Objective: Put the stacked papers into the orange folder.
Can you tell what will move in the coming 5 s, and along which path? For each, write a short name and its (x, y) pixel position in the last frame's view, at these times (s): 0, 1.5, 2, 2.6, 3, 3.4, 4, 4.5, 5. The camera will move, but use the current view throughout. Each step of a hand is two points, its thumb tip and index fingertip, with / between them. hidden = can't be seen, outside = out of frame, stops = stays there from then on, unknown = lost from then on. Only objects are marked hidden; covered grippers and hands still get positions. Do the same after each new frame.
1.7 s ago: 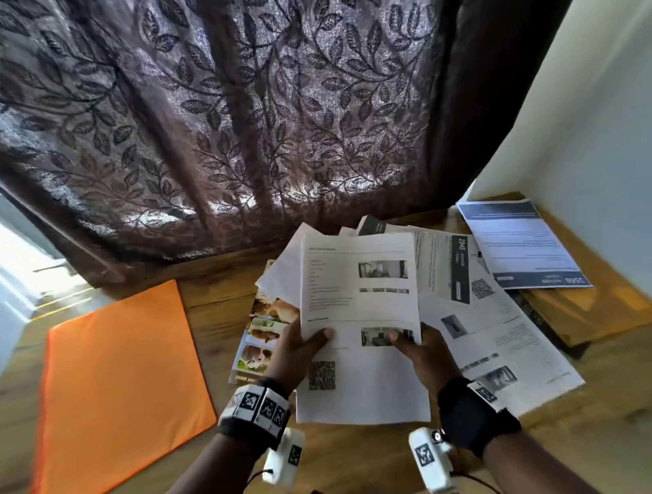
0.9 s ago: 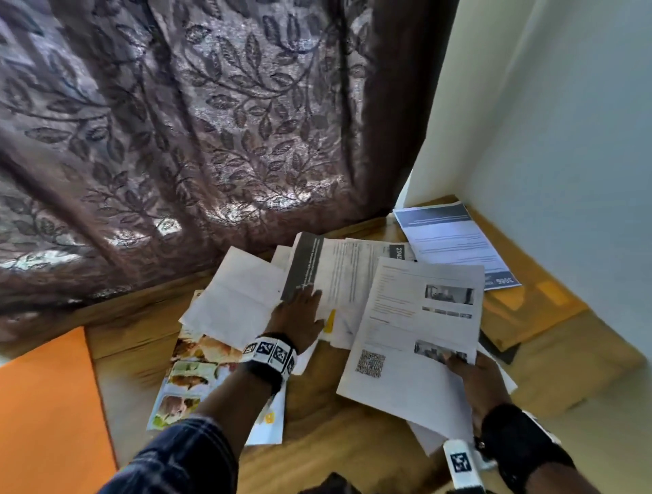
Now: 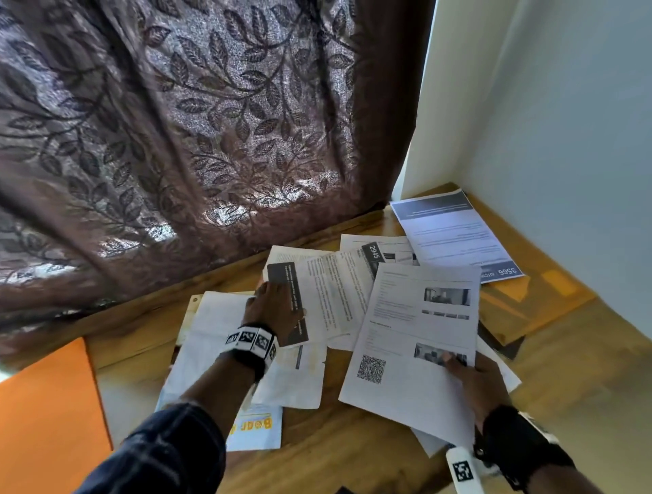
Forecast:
stack of printed papers: (416, 346) (414, 346) (411, 329) (310, 353) (270, 376) (254, 379) (213, 382) (212, 388) (265, 350)
sheet with dark bands numbered 2945: (326, 290) (319, 287) (301, 302) (219, 344) hidden hidden hidden hidden hidden
left hand: (303, 307)/(289, 286) (315, 256)/(308, 255) (274, 281)/(277, 273) (237, 349)/(245, 338) (223, 380)/(223, 349) (203, 393)/(204, 356) (155, 390)/(150, 349) (163, 412)/(155, 388) (210, 366)/(204, 371)
right hand: (444, 358)/(439, 351) (443, 354)/(436, 353) (439, 346)/(434, 342) (339, 360)/(335, 350) (302, 375)/(302, 356) (296, 368)/(292, 353) (254, 377)/(256, 344) (261, 394)/(255, 373) (297, 359)/(296, 357)

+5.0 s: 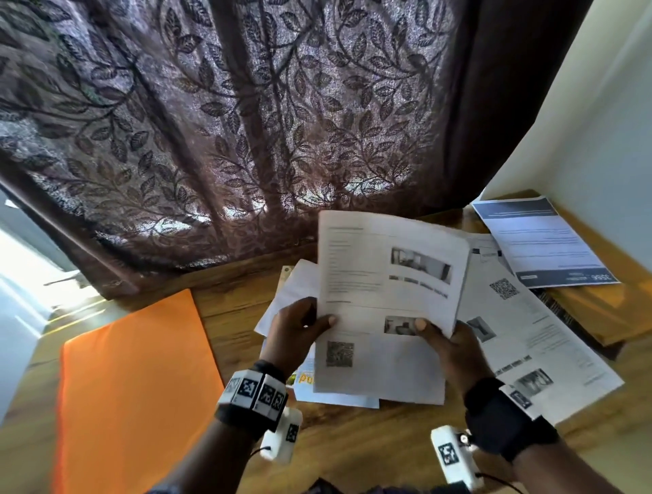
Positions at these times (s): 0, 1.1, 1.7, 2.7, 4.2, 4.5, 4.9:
stack of printed papers: (385, 309) (481, 352) (486, 329) (485, 333) (384, 333) (374, 337) (377, 313)
creased white sheet with yellow table: (293, 293) (333, 335) (350, 336) (358, 326) (328, 331) hidden hidden
left hand: (336, 316)/(326, 321) (332, 394)/(328, 361) (356, 341)/(348, 319) (361, 321)/(360, 280) (317, 315)/(327, 311) (331, 318)/(333, 311) (338, 294)/(336, 275)
right hand: (415, 321)/(412, 319) (507, 374)/(507, 366) (514, 345)/(511, 335) (517, 350)/(512, 340) (412, 333)/(407, 323) (401, 331)/(396, 323) (408, 316)/(423, 289)

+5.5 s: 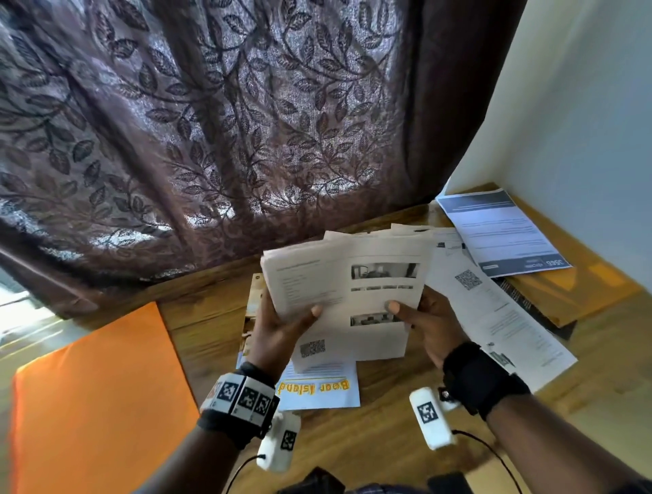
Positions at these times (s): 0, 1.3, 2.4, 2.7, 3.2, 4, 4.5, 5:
stack of printed papers: (348, 300) (428, 308) (591, 334) (592, 331) (568, 333) (453, 313) (428, 300) (450, 316)
sheet with QR code and photos: (499, 321) (499, 321) (440, 330) (439, 328) (432, 328) (338, 312) (326, 328) (337, 334)
left hand: (319, 305)/(299, 279) (398, 318)/(399, 309) (448, 317)/(407, 276) (447, 317)/(409, 275) (432, 279)/(417, 271) (304, 347)/(306, 341) (306, 320)/(286, 306) (333, 314)/(304, 280)
right hand: (390, 306)/(388, 286) (469, 308)/(461, 297) (638, 343)/(620, 337) (640, 337)/(616, 332) (612, 341)/(595, 336) (487, 316)/(479, 313) (462, 304)/(455, 301) (485, 324)/(478, 321)

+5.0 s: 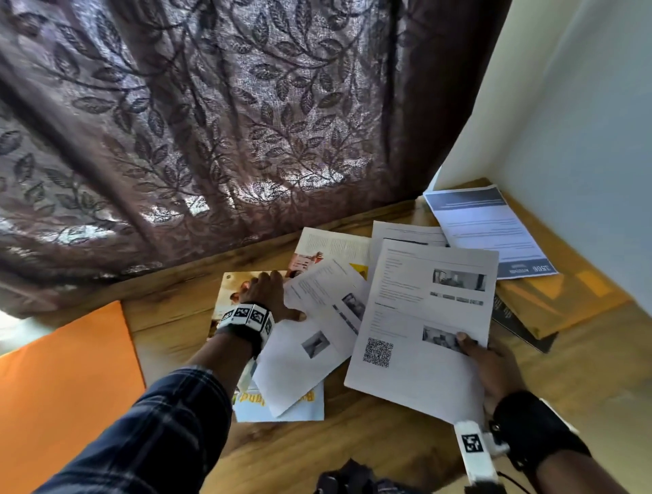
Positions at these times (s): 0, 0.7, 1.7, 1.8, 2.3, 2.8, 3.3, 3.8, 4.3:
stack of printed papers: (423, 326) (407, 316) (298, 346) (294, 336) (291, 319) (272, 305) (276, 304) (285, 307) (408, 322)
sheet with QR code and photos: (314, 334) (294, 339) hidden hidden hidden hidden hidden hidden hidden
left hand: (304, 318)/(277, 280) (256, 338)/(255, 321) (258, 350)/(254, 334) (254, 345)/(251, 324) (237, 332)/(239, 311) (225, 328)/(220, 299) (235, 317)/(233, 292) (249, 330)/(247, 317) (362, 316)/(359, 301)
right hand: (458, 337)/(452, 332) (433, 333)/(430, 327) (326, 338)/(325, 323) (328, 330)/(333, 314) (325, 321)/(337, 276) (319, 298)/(316, 278) (316, 301)/(315, 285) (316, 319)/(314, 303) (439, 325)/(438, 316)

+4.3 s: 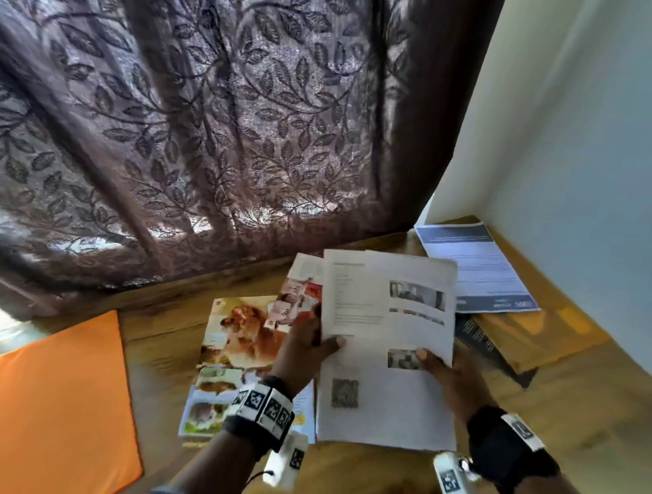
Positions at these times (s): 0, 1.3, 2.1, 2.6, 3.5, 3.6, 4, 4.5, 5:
stack of printed papers: (387, 346) (514, 324) (430, 318) (402, 339) (383, 365) (382, 364) (385, 363) (383, 354) (330, 349)
white blinkit sheet: hidden (404, 312) (326, 327) (313, 330) (294, 372) (293, 373) (290, 379) (288, 373) (261, 377)
left hand: (344, 338)/(342, 324) (361, 351)/(346, 323) (265, 331)/(248, 305) (281, 347)/(278, 331) (265, 306)/(259, 300) (259, 308)/(249, 303) (240, 338)/(218, 323) (252, 368)/(252, 344) (245, 343)/(251, 339)
right hand: (416, 351)/(416, 342) (544, 336)/(535, 332) (456, 331)/(453, 331) (428, 346)/(428, 340) (410, 366)/(407, 362) (410, 365)/(408, 359) (410, 366)/(408, 359) (407, 359)/(404, 354) (354, 343)/(350, 330)

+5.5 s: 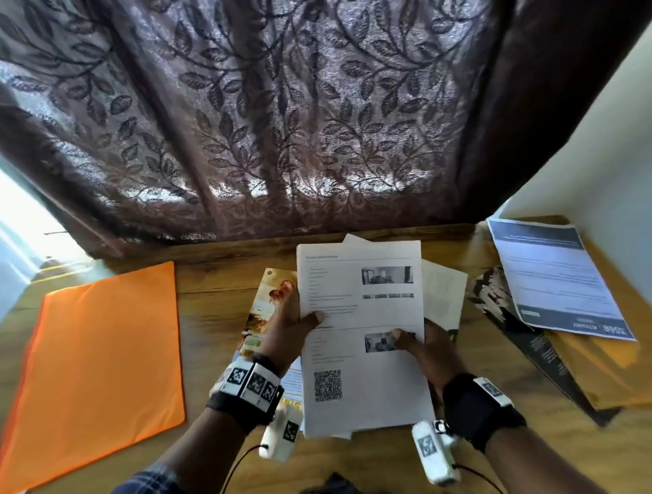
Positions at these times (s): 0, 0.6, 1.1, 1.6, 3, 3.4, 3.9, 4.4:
stack of printed papers: (364, 336) (431, 295) (469, 307) (427, 288) (374, 296) (371, 301) (352, 300) (348, 296)
sheet with dark bands numbered 3566: (557, 277) (557, 277) (557, 277) (557, 277) (514, 333) (509, 336) (498, 341) (409, 307)
left hand: (322, 317)/(323, 289) (378, 287)/(372, 266) (435, 327)/(428, 300) (398, 300)/(397, 291) (354, 316)/(351, 305) (354, 320)/(348, 310) (334, 322)/(334, 315) (359, 310)/(368, 305)
right hand: (391, 332)/(391, 316) (482, 305)/(480, 289) (498, 328)/(507, 309) (515, 306)/(512, 301) (469, 306)/(475, 315) (463, 341)/(428, 309) (452, 309)/(437, 300) (442, 241)/(439, 242)

